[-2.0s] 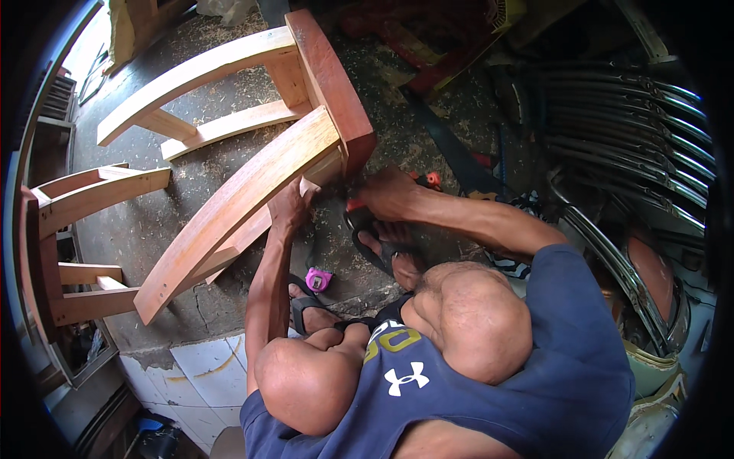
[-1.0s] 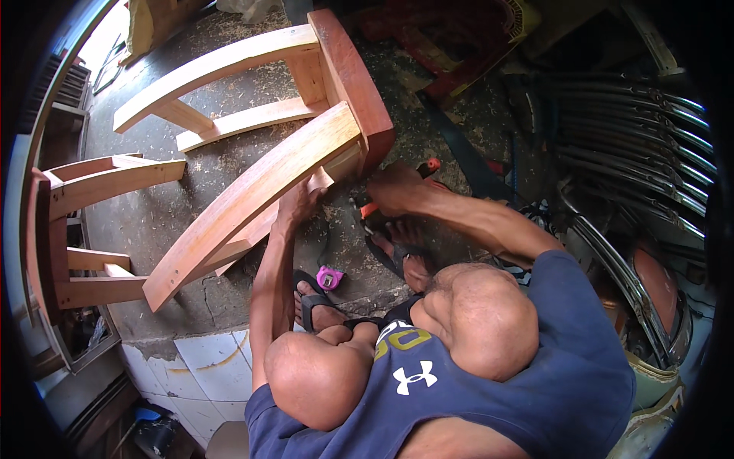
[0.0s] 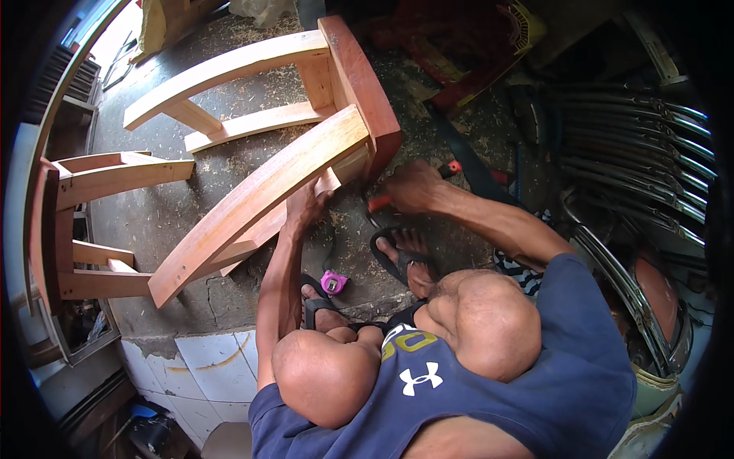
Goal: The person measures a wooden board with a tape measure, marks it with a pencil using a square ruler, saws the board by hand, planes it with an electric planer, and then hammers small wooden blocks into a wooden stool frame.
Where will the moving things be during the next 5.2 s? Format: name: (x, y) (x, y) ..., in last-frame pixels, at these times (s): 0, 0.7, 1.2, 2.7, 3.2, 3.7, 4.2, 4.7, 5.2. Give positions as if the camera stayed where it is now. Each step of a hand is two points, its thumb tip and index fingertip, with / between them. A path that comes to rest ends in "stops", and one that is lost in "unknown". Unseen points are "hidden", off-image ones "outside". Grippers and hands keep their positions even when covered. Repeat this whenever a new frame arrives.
claw hammer with orange handle: (385, 199) (382, 197) (401, 239) (443, 232) (447, 243) stops
wooden stool with red-brown seat and curved legs: (291, 138) (289, 138) (280, 140) (264, 138) (235, 145) (224, 165) (244, 182) (243, 188) (240, 158)
left hand: (330, 195)/(320, 175) (331, 194)/(319, 173) (340, 187)/(329, 174) (336, 190)/(323, 176) (316, 201)/(295, 198) (274, 241)/(265, 211) (265, 270)/(260, 252) (250, 301)/(247, 287) (236, 279)/(235, 270)
right hand: (398, 203)/(398, 196) (392, 199)/(393, 193) (408, 250)/(408, 243) (446, 246)/(442, 232) (460, 232)/(457, 227) (448, 158)/(443, 156) (521, 92)/(526, 87) (519, 97)/(528, 95) (529, 81)/(540, 81)

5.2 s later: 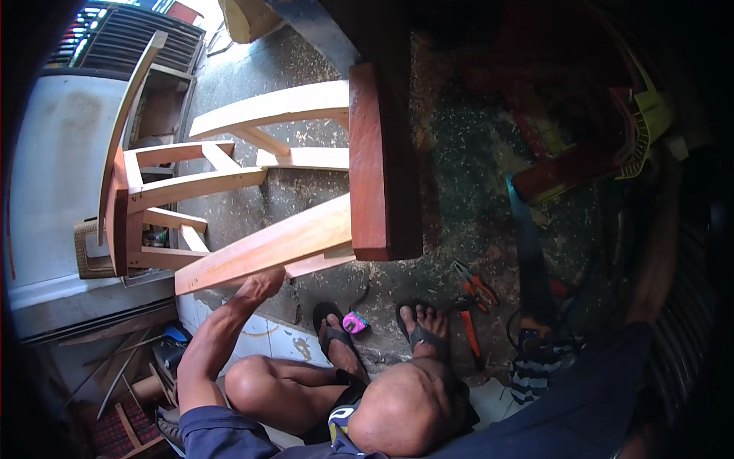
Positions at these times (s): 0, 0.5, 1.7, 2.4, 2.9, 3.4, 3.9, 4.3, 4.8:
claw hammer with orange handle: (470, 333) (470, 333) (404, 322) (409, 309) (399, 282) (406, 303) (357, 294) (359, 287) (427, 339)
wooden stool with red-brown seat and curved legs: (310, 178) (331, 167) (323, 188) (331, 183) (322, 183) (324, 182) (327, 181) (324, 179) (330, 189)
small pale wooden block: hidden (394, 302) (389, 272) stops
left hand: (277, 287)/(279, 278) (277, 272)/(277, 272) (359, 269)/(351, 192) (368, 262)/(371, 223) (367, 265)/(371, 225) (363, 262)/(364, 221) (367, 254)/(364, 223) (366, 252)/(361, 224) (370, 279)/(361, 261)
right hand: (642, 166)/(654, 168) (402, 315)/(409, 295) (404, 335)/(410, 321) (388, 296)/(396, 299) (388, 281)/(394, 284) (387, 282)/(390, 283) (354, 306)/(367, 297) (358, 300)/(371, 297) (442, 359)/(446, 340)

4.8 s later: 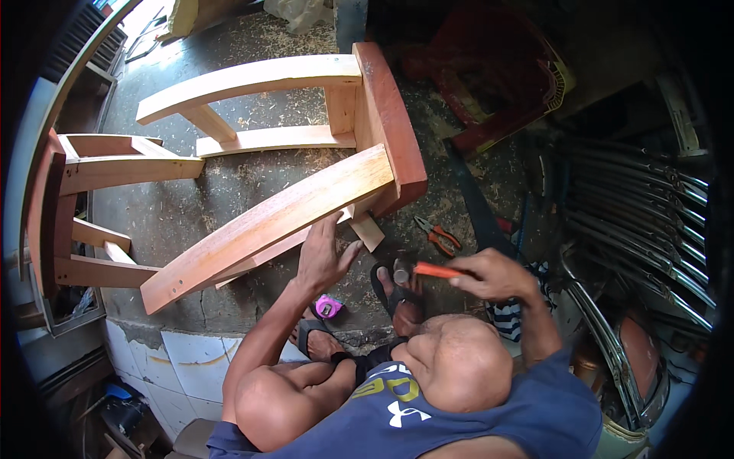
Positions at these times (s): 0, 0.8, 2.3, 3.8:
claw hammer with orange handle: (436, 271) (361, 132) (391, 223) (383, 255)
wooden stool with red-brown seat and curved legs: (304, 151) (308, 151) (321, 149) (322, 144)
left hand: (355, 238)/(342, 222) (373, 213)/(353, 200) (371, 212)/(357, 191) (343, 204)/(338, 180)
right hand: (455, 286)/(449, 271) (361, 131)/(362, 122) (441, 227)/(441, 219) (409, 263)/(403, 248)

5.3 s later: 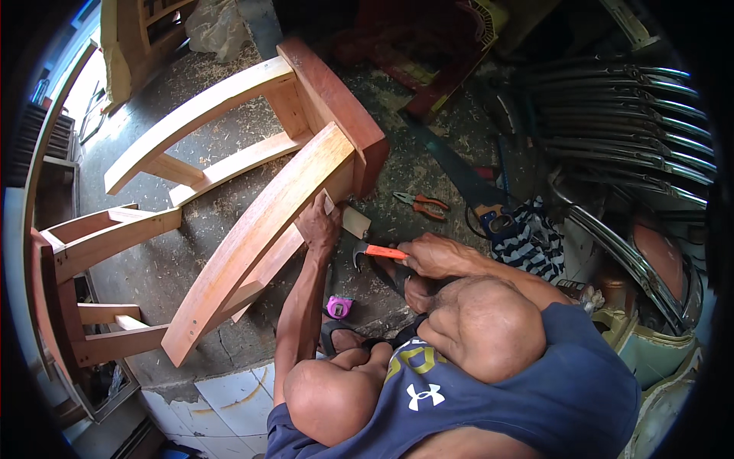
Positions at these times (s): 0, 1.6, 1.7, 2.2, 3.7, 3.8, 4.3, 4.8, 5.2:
claw hammer with orange handle: (387, 252) (444, 245) (444, 245) (444, 245) (444, 245) (444, 245) (444, 245) (444, 245) (437, 245)
wooden stool with red-brown seat and curved legs: (264, 166) (254, 171) (260, 170) (254, 171) (248, 165) (261, 159) (258, 159) (255, 164) (254, 166)
left hand: (341, 205)/(325, 191) (310, 178)/(294, 165) (310, 178)/(293, 165) (311, 177)/(298, 165) (311, 175)/(305, 174) (317, 175)/(309, 168) (328, 177)/(307, 162) (341, 172)/(320, 157) (367, 243)/(368, 236)
right hand: (413, 260)/(409, 258) (496, 248)/(496, 242) (518, 245)/(517, 239) (525, 257)/(529, 250) (535, 265)/(540, 267) (546, 265)/(550, 266) (554, 239)/(559, 235) (444, 177)/(439, 164) (379, 230)/(374, 218)

